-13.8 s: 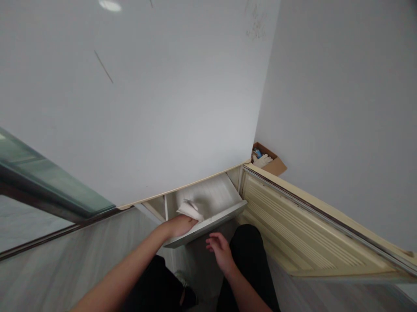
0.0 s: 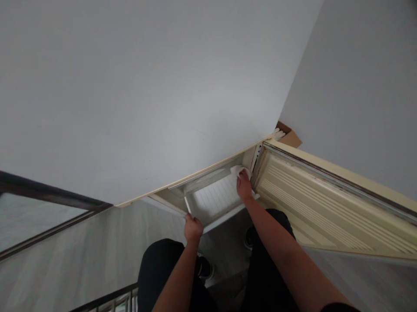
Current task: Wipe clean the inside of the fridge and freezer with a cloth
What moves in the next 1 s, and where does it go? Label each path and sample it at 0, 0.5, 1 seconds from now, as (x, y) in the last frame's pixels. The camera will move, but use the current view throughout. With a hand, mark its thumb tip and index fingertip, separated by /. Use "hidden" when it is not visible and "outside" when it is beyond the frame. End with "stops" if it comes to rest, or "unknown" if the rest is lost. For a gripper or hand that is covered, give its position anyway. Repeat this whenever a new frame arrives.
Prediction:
white cleaning cloth: (239, 172) (239, 195) (203, 212)
right hand: (239, 178)/(238, 173) (236, 200)/(235, 199) (200, 214)/(200, 216)

